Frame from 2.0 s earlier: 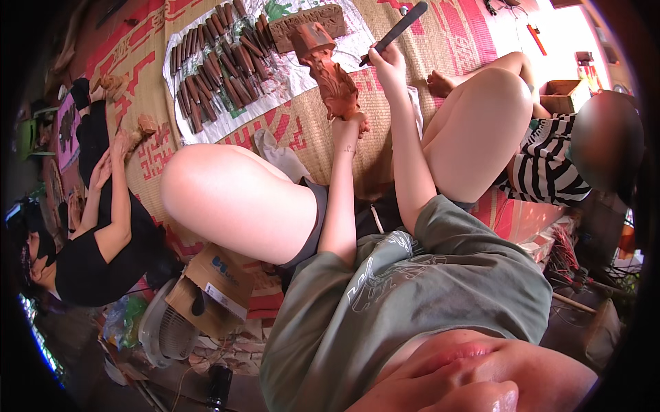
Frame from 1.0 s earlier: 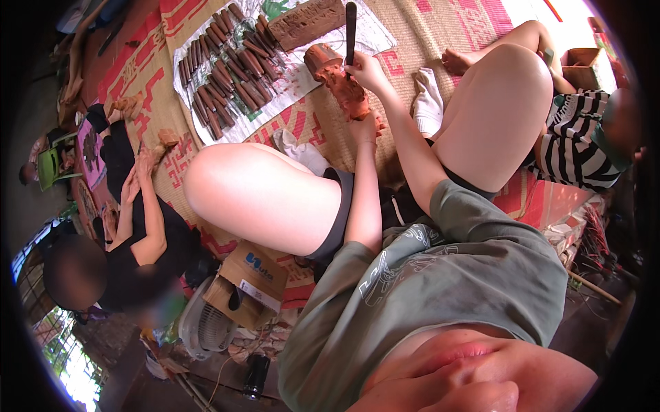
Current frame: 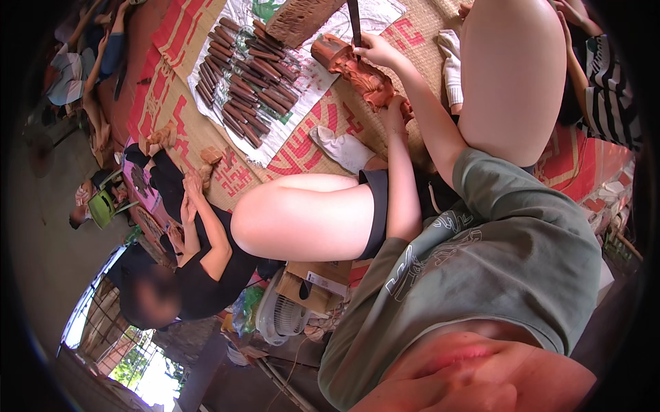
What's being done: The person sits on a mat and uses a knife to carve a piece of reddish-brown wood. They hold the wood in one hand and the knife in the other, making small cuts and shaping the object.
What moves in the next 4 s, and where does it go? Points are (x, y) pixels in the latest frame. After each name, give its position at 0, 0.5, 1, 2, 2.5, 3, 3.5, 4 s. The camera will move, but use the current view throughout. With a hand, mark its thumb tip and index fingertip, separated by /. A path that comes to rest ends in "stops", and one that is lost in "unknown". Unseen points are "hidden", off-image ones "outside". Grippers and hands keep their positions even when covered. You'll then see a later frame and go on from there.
long dark carving knife: (355, 21) (341, 25) (342, 23) (343, 21) (358, 22) (346, 23) stops
right hand: (353, 50)/(354, 46) (351, 59)/(349, 54) (345, 56)/(344, 53) (340, 51)/(340, 45) stops

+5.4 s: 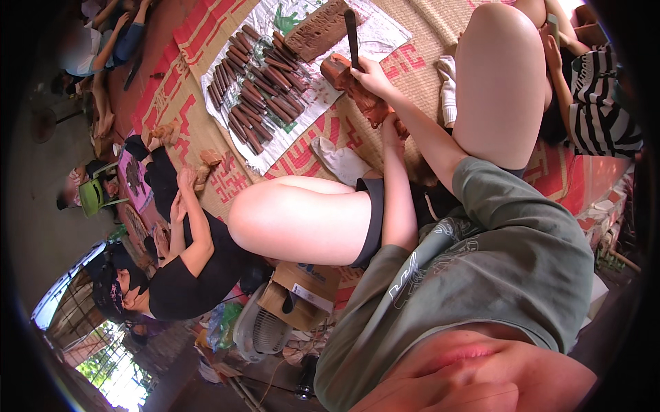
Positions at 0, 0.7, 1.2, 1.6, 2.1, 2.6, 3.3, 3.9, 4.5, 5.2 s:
reddish-brown carved wooden figurine: (360, 93) (359, 92) (359, 94) (359, 94) (360, 92) (361, 91) (361, 84) (375, 77) (368, 79) (367, 85)
long dark carving knife: (353, 43) (349, 45) (352, 44) (352, 44) (349, 44) (352, 43) (372, 24) (369, 32) (360, 63) (371, 75)
left hand: (397, 112)/(394, 121) (395, 113)/(393, 122) (396, 113)/(394, 122) (397, 113)/(394, 122) (397, 113)/(395, 121) (398, 112)/(396, 121) (394, 93)/(392, 104) (403, 85)/(408, 84) (401, 86)/(404, 84) (402, 89)/(407, 89)
right hand: (352, 70)/(352, 65) (350, 72)/(349, 64) (352, 71)/(350, 63) (351, 71)/(350, 63) (350, 71)/(348, 63) (352, 67)/(353, 62) (369, 54)/(369, 56) (382, 46)/(385, 49) (380, 64)/(392, 63) (399, 76)/(407, 73)

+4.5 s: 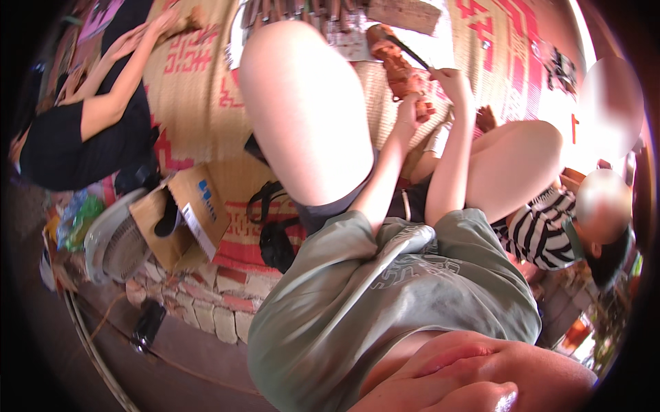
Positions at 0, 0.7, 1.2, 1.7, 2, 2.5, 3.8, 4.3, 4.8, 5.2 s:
reddish-brown carved wooden figurine: (399, 71) (396, 73) (397, 75) (393, 76) (394, 76) (395, 75) (393, 67) (393, 66) (388, 61) (398, 61)
long dark carving knife: (412, 56) (413, 70) (409, 68) (404, 69) (406, 62) (443, 42) (445, 110) (432, 111) (430, 101) (419, 96)
left hand: (419, 97)/(421, 98) (420, 100)/(422, 103) (416, 100)/(421, 105) (411, 97)/(418, 100) (414, 102)/(417, 104) (415, 102)/(418, 107) (402, 83)/(418, 89) (392, 80)/(408, 84) (395, 77)/(408, 77) (294, 21)/(293, 15)
right hand: (428, 71)/(432, 78) (434, 90)/(439, 93) (416, 86)/(417, 90) (413, 89)/(414, 93) (419, 81)/(420, 87) (427, 58)/(431, 63) (417, 87)/(424, 90) (413, 91)/(420, 94) (408, 88)/(414, 89) (405, 84)/(411, 88)

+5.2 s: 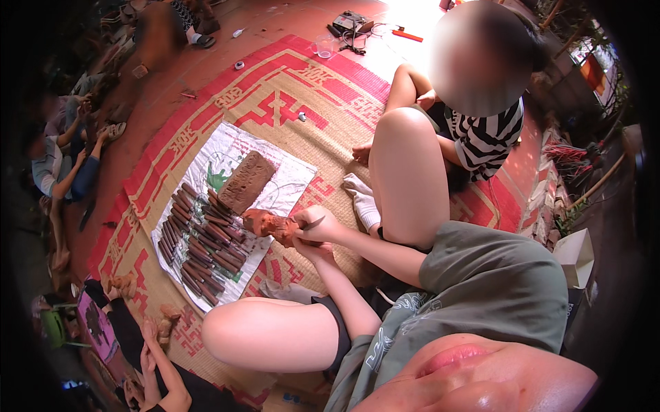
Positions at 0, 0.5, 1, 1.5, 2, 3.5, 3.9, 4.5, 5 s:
long dark carving knife: (311, 225) (312, 225) (307, 221) (298, 224) (292, 214) (279, 185) (292, 179) (286, 183) (281, 182)
left hand: (209, 285)/(206, 278) (146, 343)/(146, 345) (257, 256)/(263, 249) (275, 245)/(283, 240) (274, 247)/(282, 244) (288, 239)/(306, 220) (290, 236)/(310, 223) (290, 237)/(307, 221) (289, 236)/(300, 218)
right hand: (297, 231)/(303, 227) (298, 232)/(302, 227) (297, 234)/(302, 228) (297, 234)/(301, 227) (293, 232)/(293, 222) (289, 210)/(291, 210) (290, 199)/(290, 203) (290, 205)/(290, 209) (289, 207)/(291, 209)

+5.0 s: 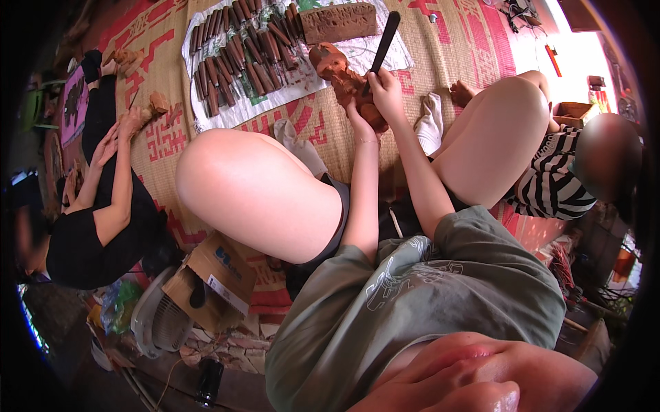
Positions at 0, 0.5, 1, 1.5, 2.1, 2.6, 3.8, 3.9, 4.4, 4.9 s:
long dark carving knife: (383, 47) (393, 52) (396, 53) (395, 53) (379, 52) stops
left hand: (345, 99)/(367, 91) (346, 102)/(368, 96) (347, 101)/(371, 97) (346, 100)/(371, 96) (349, 97)/(372, 95) (351, 97)/(375, 102) stops

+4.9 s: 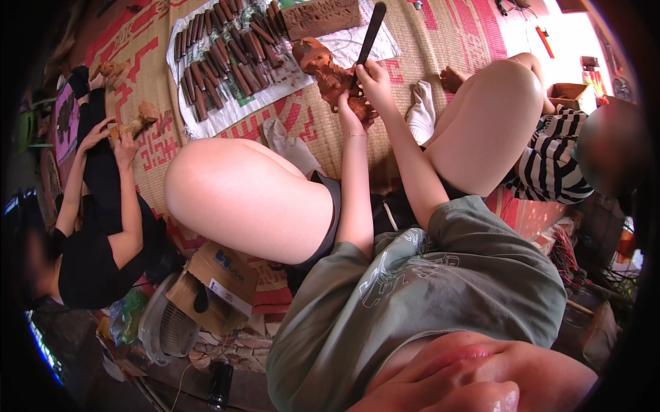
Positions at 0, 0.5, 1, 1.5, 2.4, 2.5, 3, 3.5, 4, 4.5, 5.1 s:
long dark carving knife: (367, 42) (370, 44) (382, 45) (384, 46) (381, 47) (384, 47) (381, 48) (379, 46) (394, 57) (389, 50) (391, 55)

